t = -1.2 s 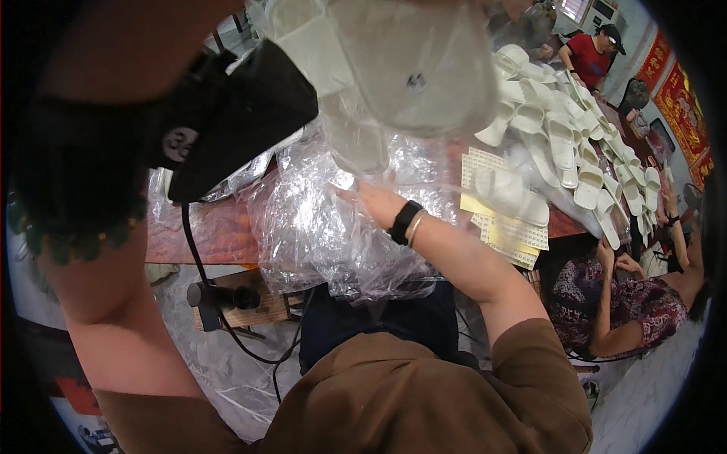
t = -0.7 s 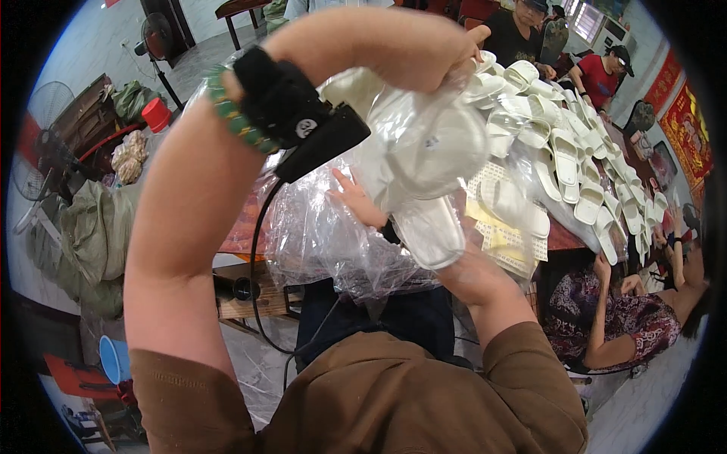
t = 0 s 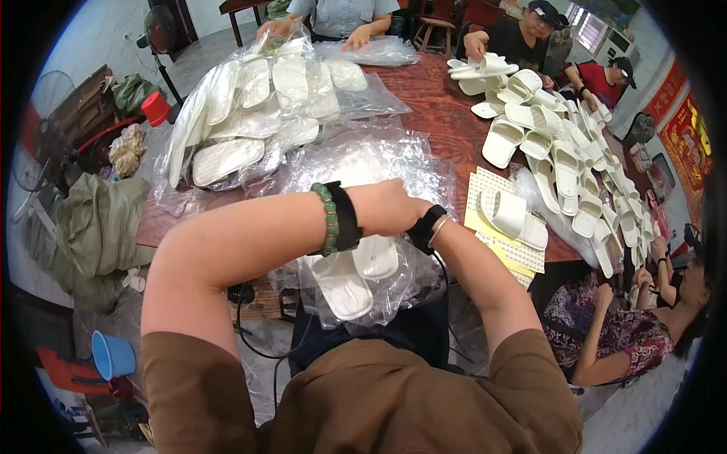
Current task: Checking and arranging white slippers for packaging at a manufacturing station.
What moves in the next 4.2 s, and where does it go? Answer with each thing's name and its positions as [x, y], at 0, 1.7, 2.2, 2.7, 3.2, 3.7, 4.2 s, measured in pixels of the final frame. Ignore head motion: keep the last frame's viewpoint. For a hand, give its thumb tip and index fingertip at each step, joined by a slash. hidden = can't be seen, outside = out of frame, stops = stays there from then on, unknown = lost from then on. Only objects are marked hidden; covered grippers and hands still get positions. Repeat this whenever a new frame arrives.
pair of white slippers: [356, 267] [363, 225] [380, 208] [392, 202] [408, 309] [395, 209] [387, 215]
clear plastic bag: [366, 278] [368, 230] [375, 211] [383, 207] [381, 193] [369, 199] [377, 203]
left hand: [387, 219]/[388, 218] [312, 183]/[310, 162] [314, 185]/[310, 162] [364, 178]/[367, 150] [371, 195]/[359, 150] [361, 181]/[358, 149] [375, 238]/[383, 197]
right hand: [375, 226]/[361, 207] [361, 253]/[371, 236] [365, 231]/[383, 215] [373, 218]/[392, 208] [424, 318]/[406, 312] [406, 220]/[401, 206] [389, 247]/[391, 227]

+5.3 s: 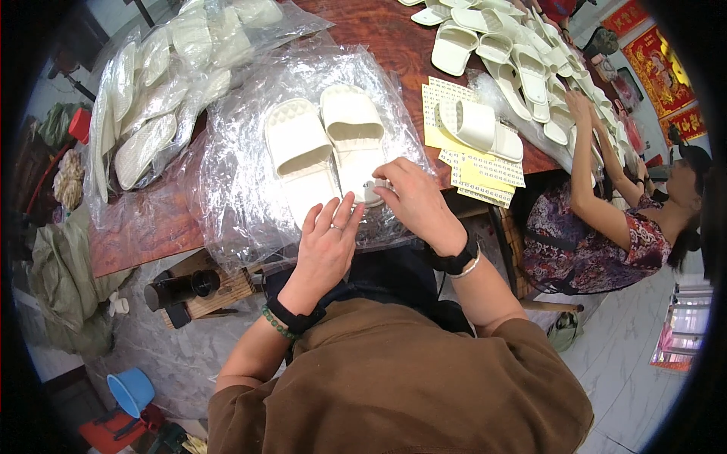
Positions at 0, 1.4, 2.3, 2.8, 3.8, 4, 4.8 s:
pair of white slippers: [329, 150] [329, 150] [329, 150] [329, 150] [314, 142] [312, 137] [460, 48]
left hand: [350, 237]/[361, 207] [351, 237]/[361, 208] [352, 239]/[362, 207] [351, 238]/[362, 206] [349, 236]/[356, 206] [345, 238]/[350, 207] [308, 221]/[301, 200]
right hand: [382, 192]/[382, 180] [375, 199]/[376, 192] [371, 160]/[376, 156] [370, 157]/[373, 153] [326, 180]/[327, 140] [312, 197]/[310, 162] [472, 55]/[453, 51]

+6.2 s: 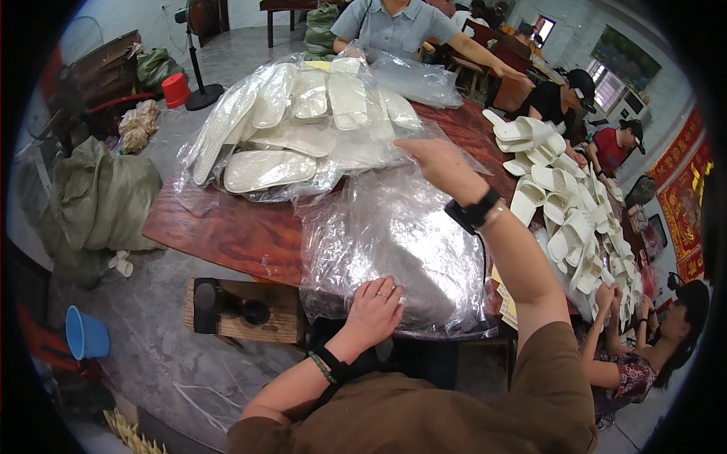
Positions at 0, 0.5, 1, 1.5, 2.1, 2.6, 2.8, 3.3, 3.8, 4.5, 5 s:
clear plastic bag: [398, 233] [406, 251] [420, 277] [427, 271] [424, 254] [424, 254] [424, 254] [424, 254] [424, 254] hidden hidden
pair of white slippers: [363, 138] [363, 138] [363, 138] [363, 138] [363, 138] [363, 138] [363, 138] [369, 143] [419, 138] [427, 251] [418, 241]
clear plastic bag: [366, 145] [366, 145] [366, 145] [366, 145] [366, 145] [366, 145] [366, 145] [371, 145] [415, 149] [433, 253] [411, 261]
left hand: [400, 307]/[401, 288] [385, 300]/[388, 282] [375, 316]/[379, 306] [424, 296]/[424, 259] [396, 321]/[409, 258] [431, 308]/[444, 265] [419, 318]/[432, 273] unknown
right hand: [418, 158]/[400, 144] [473, 290]/[443, 290] [451, 295]/[444, 298] [454, 270]/[447, 277] [468, 247]/[457, 233] [430, 294]/[410, 229] [431, 246]/[424, 218] [403, 138]/[400, 136] [508, 45]/[499, 44] [528, 222]/[516, 223] [461, 303]/[447, 301]

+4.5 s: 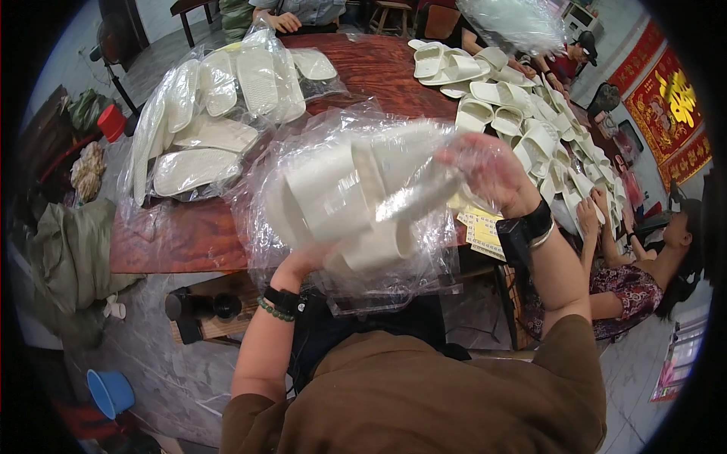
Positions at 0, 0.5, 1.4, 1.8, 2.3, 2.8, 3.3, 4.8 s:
pair of white slippers: [358, 199] [351, 190] [362, 199] [368, 201] [378, 196] stops
clear plastic bag: [369, 199] [353, 213] [365, 220] [368, 217] stops
left hand: [344, 240]/[347, 209] [315, 212]/[325, 206] [329, 225]/[326, 200] [326, 235]/[298, 183] [335, 223]/[311, 180] [329, 214]/[313, 182] [328, 211]/[317, 186] [333, 213]/[315, 188]
right hand: [465, 140]/[449, 144] [414, 244]/[400, 245] [401, 200]/[405, 165] [416, 184]/[410, 173] [437, 186]/[428, 171] [409, 292]/[398, 258] [412, 296]/[409, 266] [406, 274]/[381, 254]

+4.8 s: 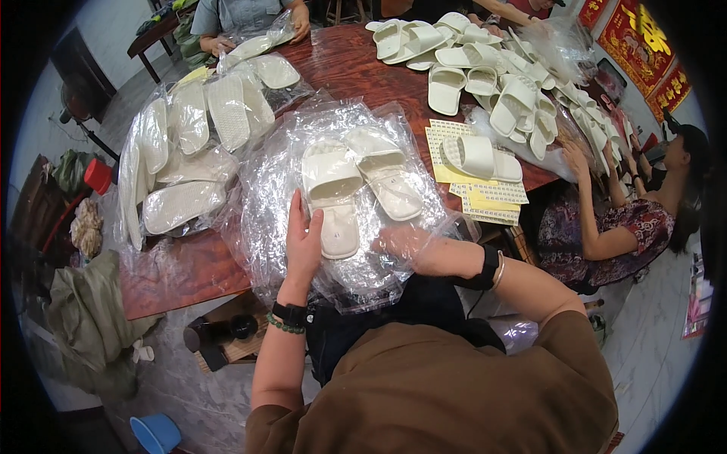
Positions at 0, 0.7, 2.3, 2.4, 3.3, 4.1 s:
pair of white slippers: [358, 187] [352, 181] [376, 256] [384, 258] [345, 198] [349, 189]
clear plastic bag: [361, 210] [356, 206] [341, 183] [342, 181] [335, 198] [335, 198]
left hand: [319, 213]/[298, 193] [318, 227]/[291, 189] [320, 151]/[313, 136] [323, 152]/[314, 135] [292, 174]/[285, 149] [347, 266]/[351, 244]
right hand: [407, 257]/[377, 243] [362, 220]/[353, 182] [393, 265]/[388, 257] [402, 271]/[395, 267] [352, 226]/[342, 195] [401, 242]/[395, 227]

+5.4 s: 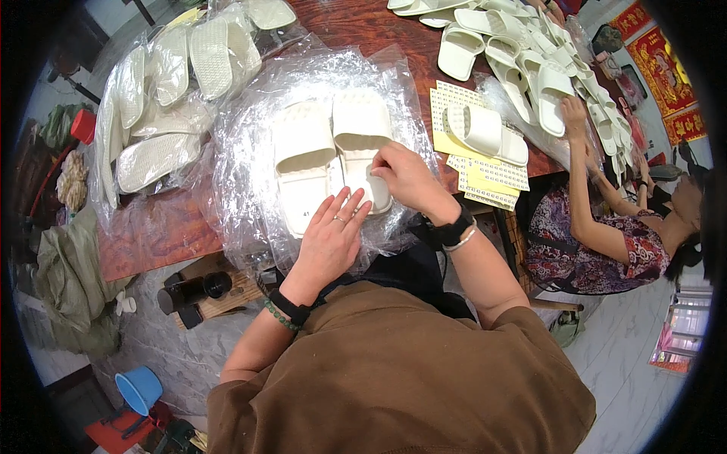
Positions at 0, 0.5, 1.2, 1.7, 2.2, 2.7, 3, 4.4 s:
pair of white slippers: [333, 157] [333, 157] [333, 157] [333, 157] [321, 148] [426, 66] [516, 30] hidden
right hand: [377, 168]/[378, 164] [380, 195]/[383, 192] [379, 191]/[386, 184] [373, 194]/[375, 177] [315, 168]/[321, 143] [446, 64]/[441, 57] [516, 19]/[522, 23] [346, 208]/[340, 173]

